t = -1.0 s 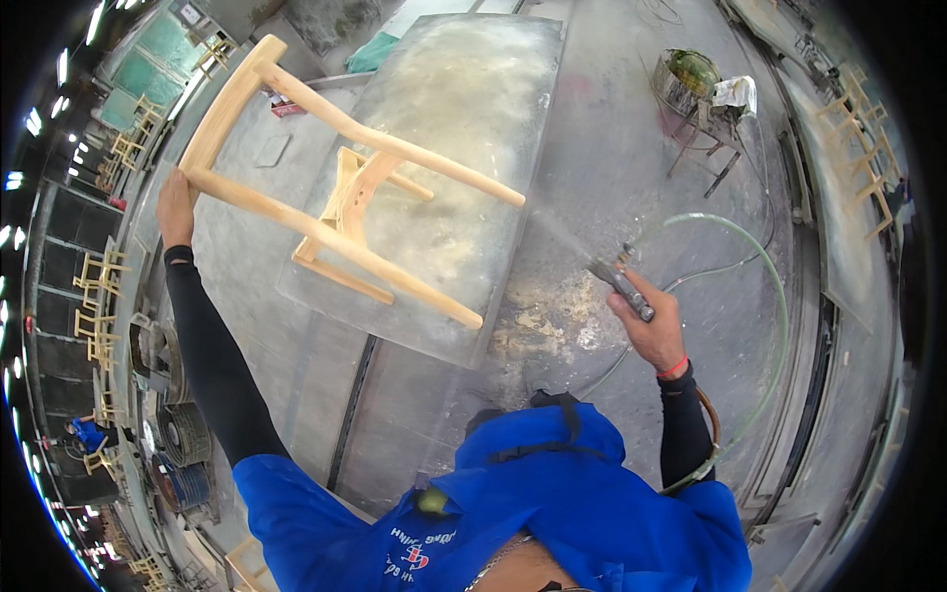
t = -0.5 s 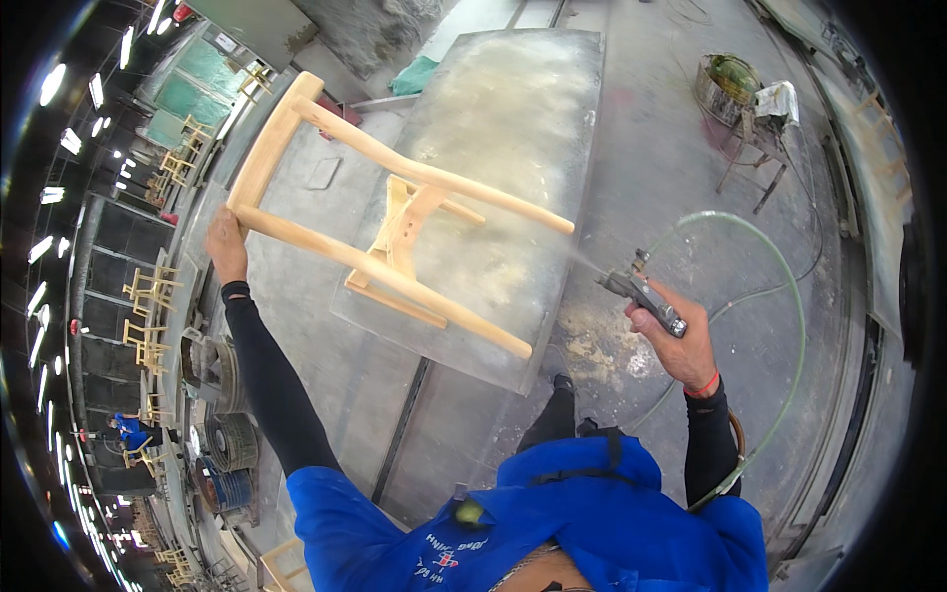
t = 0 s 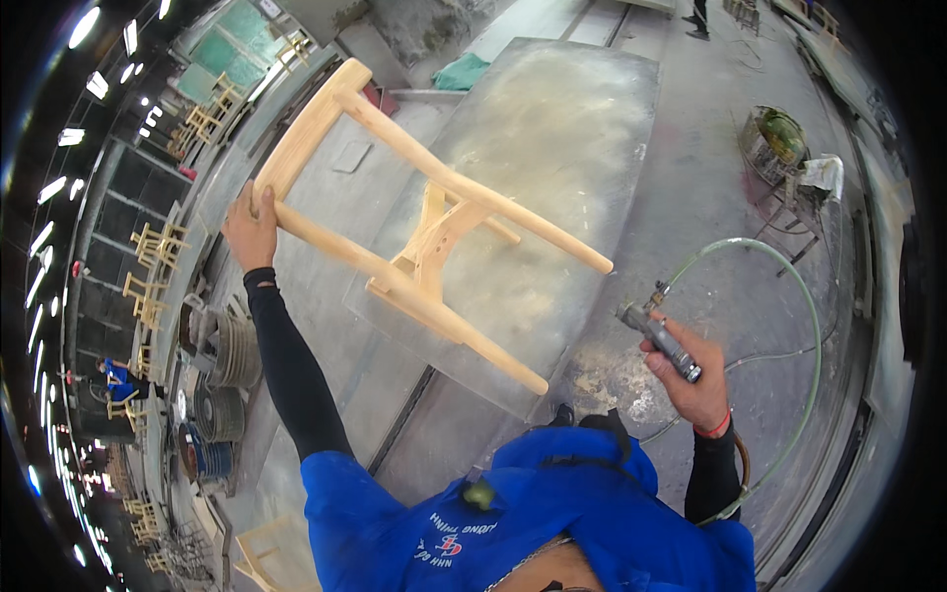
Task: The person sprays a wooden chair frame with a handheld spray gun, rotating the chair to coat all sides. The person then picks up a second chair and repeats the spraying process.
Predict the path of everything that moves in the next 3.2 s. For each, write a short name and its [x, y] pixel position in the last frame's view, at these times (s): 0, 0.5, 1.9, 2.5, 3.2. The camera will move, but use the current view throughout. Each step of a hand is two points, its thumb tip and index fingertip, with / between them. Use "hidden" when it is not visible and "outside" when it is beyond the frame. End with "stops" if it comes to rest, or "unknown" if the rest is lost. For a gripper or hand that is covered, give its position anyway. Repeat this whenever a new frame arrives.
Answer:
light wooden chair frame: [434, 241] [428, 242] [400, 281] [388, 299] [401, 286]
metal spray gun with hose: [657, 337] [651, 340] [627, 293] [713, 357] [676, 348]
left hand: [266, 192]/[249, 183] [267, 191]/[246, 185] [192, 263]/[191, 269] [198, 288]/[179, 279] [194, 273]/[209, 284]
right hand: [644, 364]/[651, 317] [637, 371]/[647, 323] [616, 302]/[624, 281] [719, 384]/[706, 340] [723, 389]/[669, 321]

